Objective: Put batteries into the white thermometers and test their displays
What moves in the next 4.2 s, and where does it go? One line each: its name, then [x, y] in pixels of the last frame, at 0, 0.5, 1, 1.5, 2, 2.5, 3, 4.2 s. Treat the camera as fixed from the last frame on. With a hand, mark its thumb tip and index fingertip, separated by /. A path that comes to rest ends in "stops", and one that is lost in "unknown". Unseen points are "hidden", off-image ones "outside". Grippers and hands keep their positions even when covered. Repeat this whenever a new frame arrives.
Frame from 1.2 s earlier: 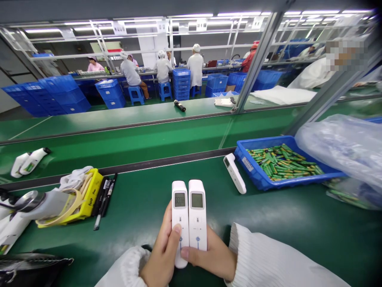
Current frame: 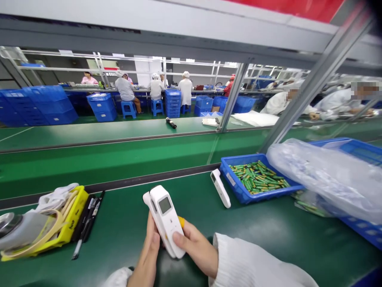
white thermometer: [154, 221] [173, 154] [164, 162] stops
white thermometer: [168, 220] [181, 150] [172, 156] stops
white thermometer: [221, 188] [218, 184] [216, 179] [197, 209] [198, 213] [179, 232] [179, 235] [176, 235]
left hand: [155, 226]/[157, 201] [172, 224]/[173, 210] [174, 231]/[176, 213] [177, 239]/[184, 225] [176, 240]/[184, 227] [171, 230]/[162, 204] [172, 231]/[162, 204] [170, 227]/[162, 200]
right hand: [173, 234]/[161, 224] [181, 158]/[183, 155] [214, 185]/[218, 183] [194, 198]/[197, 204] [196, 203]/[194, 207] [177, 239]/[176, 240] [179, 236]/[175, 243] [175, 251]/[178, 259]

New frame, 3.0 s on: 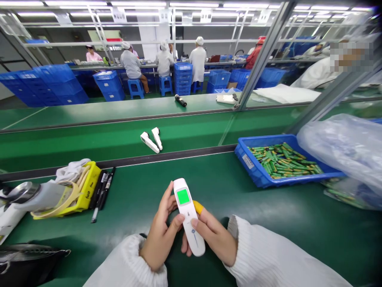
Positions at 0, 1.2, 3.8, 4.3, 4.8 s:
right hand: [189, 216]/[184, 220] [184, 229]/[187, 234] unknown

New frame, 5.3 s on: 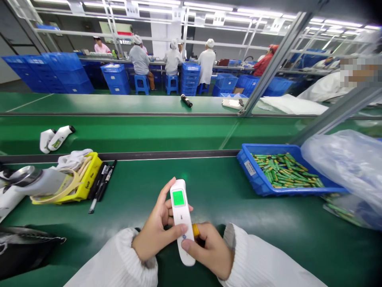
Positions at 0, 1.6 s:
white thermometer: [183, 221] [303, 175]
right hand: [180, 240]/[191, 251] [326, 196]/[278, 182]

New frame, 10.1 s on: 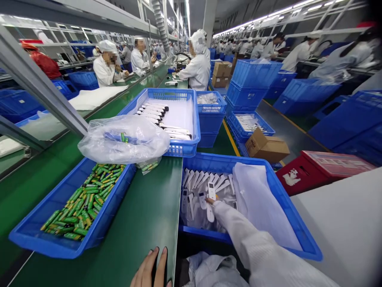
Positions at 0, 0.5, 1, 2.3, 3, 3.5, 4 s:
white thermometer: hidden [174, 212] [142, 216] stops
white thermometer: hidden [171, 186] [156, 188] [147, 194] stops
blue plastic bin of thermometers: [239, 201] [239, 201] [239, 201] [230, 209] [224, 201] [233, 194] [226, 173]

